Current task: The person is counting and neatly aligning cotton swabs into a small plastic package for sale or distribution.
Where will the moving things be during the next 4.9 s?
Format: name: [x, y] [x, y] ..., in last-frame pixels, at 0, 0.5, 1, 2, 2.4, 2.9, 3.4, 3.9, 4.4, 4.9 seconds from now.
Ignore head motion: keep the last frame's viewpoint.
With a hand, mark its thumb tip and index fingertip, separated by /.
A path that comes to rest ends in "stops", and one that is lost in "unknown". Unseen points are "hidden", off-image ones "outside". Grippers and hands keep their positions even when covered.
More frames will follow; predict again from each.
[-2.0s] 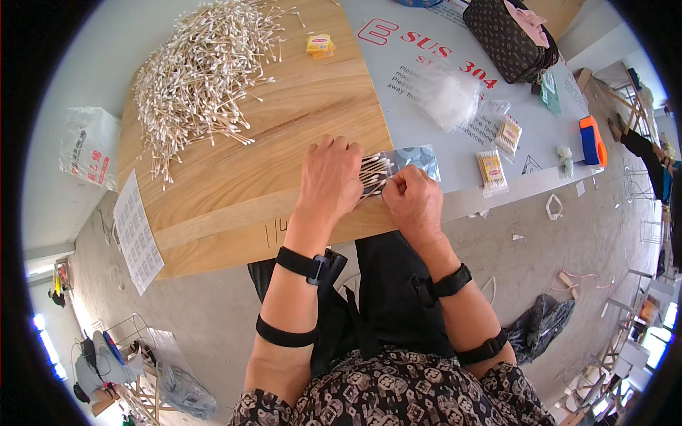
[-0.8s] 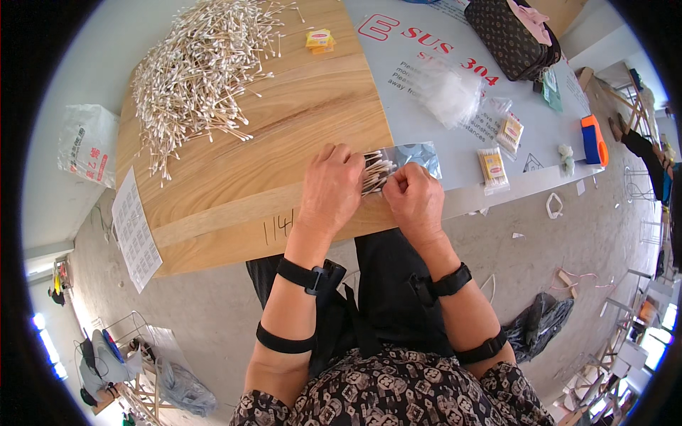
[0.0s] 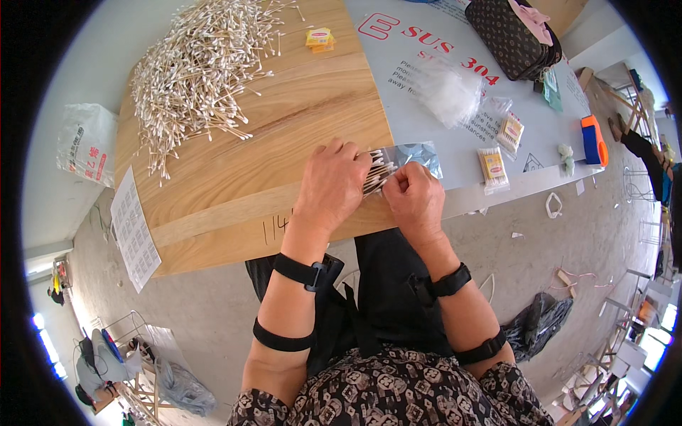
left hand: [358, 172]/[359, 168] [359, 173]/[360, 169] [361, 200]/[361, 194] [351, 194]/[350, 190] [354, 193]/[354, 189] [348, 192]/[350, 181] [384, 199]/[363, 155] [398, 205]/[363, 152] [398, 205]/[372, 153] [402, 200]/[375, 147]
right hand: [394, 177]/[401, 182] [393, 177]/[400, 182] [393, 179]/[402, 182] [393, 180]/[401, 182] [393, 179]/[402, 181] [386, 194]/[388, 190] [391, 181]/[397, 177] [394, 173]/[400, 174] stops

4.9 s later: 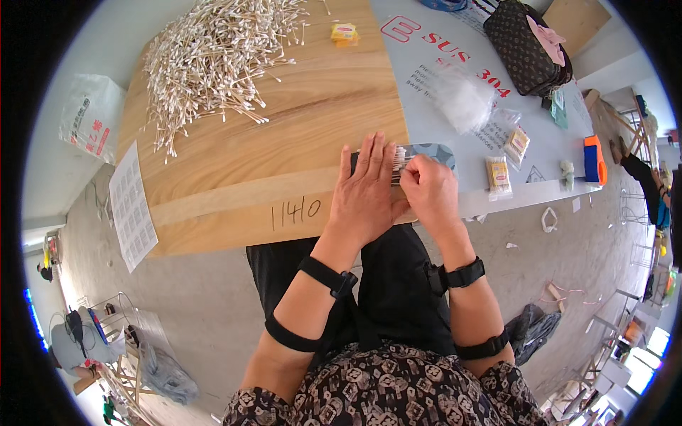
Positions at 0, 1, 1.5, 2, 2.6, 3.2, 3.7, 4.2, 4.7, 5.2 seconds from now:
bunch of cotton swabs: [397, 164] [386, 166] [386, 166] [385, 166] [383, 166] [384, 167] [390, 168] [392, 167] [392, 166] [397, 166]
small clear plastic bag: [430, 155] [438, 159] [434, 157] [437, 153] [446, 150] [446, 150] [448, 150] stops
left hand: [410, 199]/[389, 145] [361, 194]/[358, 191] [357, 190]/[352, 189] [369, 191]/[368, 188] [345, 150]/[333, 130] [339, 152]/[331, 130] [328, 132]/[344, 130] [407, 218]/[381, 168] [354, 139]/[338, 120] [414, 202]/[385, 150]
right hand: [407, 171]/[413, 175] [412, 190]/[417, 184] [410, 189]/[415, 185] [413, 185]/[418, 179] [422, 150]/[412, 128] [449, 169]/[441, 167] [416, 159]/[419, 154] [416, 163]/[416, 161] [415, 152]/[419, 150] [416, 159]/[416, 155]

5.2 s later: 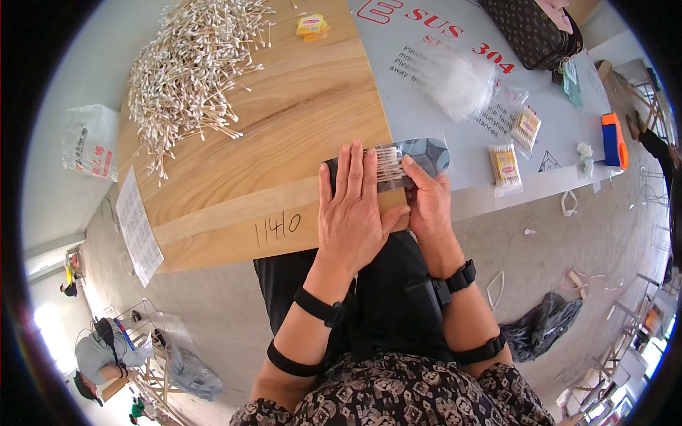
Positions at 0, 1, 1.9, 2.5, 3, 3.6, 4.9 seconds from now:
left hand: [406, 205]/[368, 150] [370, 199]/[355, 156] [360, 195]/[360, 183] [361, 194]/[358, 174] [362, 193]/[358, 174] [362, 190]/[358, 169] [365, 191]/[357, 162]
right hand: [406, 156]/[407, 151] [396, 165]/[397, 158] [397, 168]/[397, 164] stops

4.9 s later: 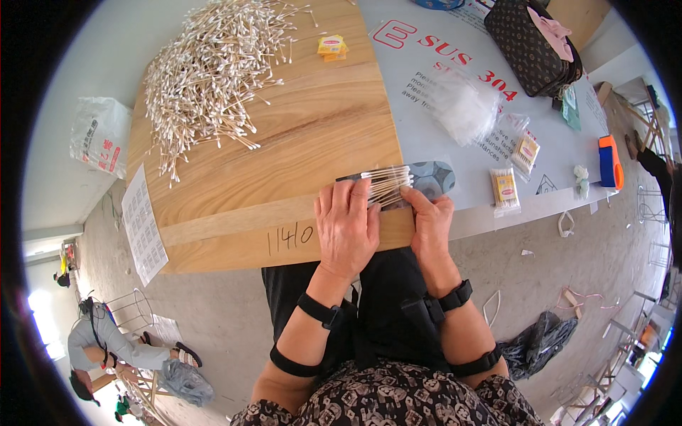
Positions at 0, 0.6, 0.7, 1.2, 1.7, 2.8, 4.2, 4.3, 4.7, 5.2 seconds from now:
left hand: [374, 208]/[369, 180] [374, 200]/[374, 188] [373, 197]/[374, 190] [374, 200]/[376, 192] [419, 228]/[384, 168] [342, 182]/[337, 151] [345, 195]/[328, 165] [345, 186]/[333, 153] [395, 195]/[373, 151] [386, 206]/[383, 163]
right hand: [405, 188]/[405, 185] [412, 188]/[411, 184] [412, 187]/[411, 184] [415, 185]/[416, 190] [420, 184]/[414, 188] [412, 173]/[415, 170] [411, 180]/[409, 179] [411, 179]/[410, 179] [412, 181]/[412, 183] [415, 181]/[412, 188]

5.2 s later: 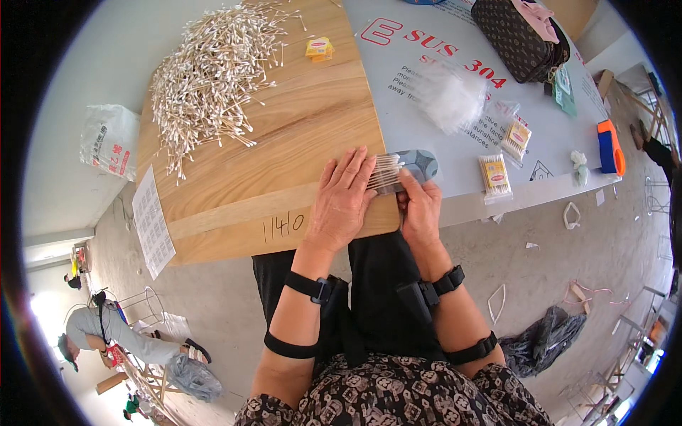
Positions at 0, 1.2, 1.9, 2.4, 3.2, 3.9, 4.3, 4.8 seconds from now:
right hand: [402, 170]/[400, 177] [398, 160]/[402, 157] [401, 154]/[405, 155] [398, 172]/[401, 160] [400, 155]/[405, 154] [400, 166]/[403, 160] [412, 147]/[412, 148] [415, 156]/[416, 160]

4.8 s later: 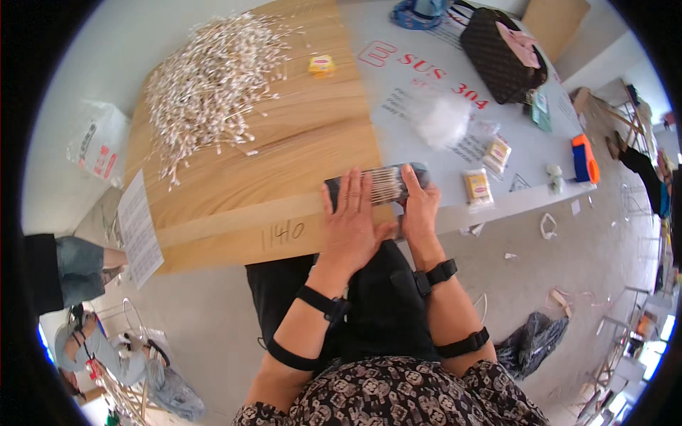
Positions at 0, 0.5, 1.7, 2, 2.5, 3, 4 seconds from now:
yellow paper label: [320, 63] [320, 63] [304, 72] [352, 193] [342, 213] [359, 189] [355, 191]
left hand: [391, 222]/[364, 176] [344, 167]/[324, 133] [294, 76]/[293, 74] [345, 197]/[342, 190] [339, 210]/[333, 221] [351, 190]/[346, 199] [345, 183]/[344, 191]
right hand: [404, 171]/[405, 174] [470, 164]/[470, 159] [350, 228]/[358, 181] [357, 205]/[357, 199] [373, 217]/[382, 182] [364, 230]/[384, 179] [375, 191]/[380, 206]

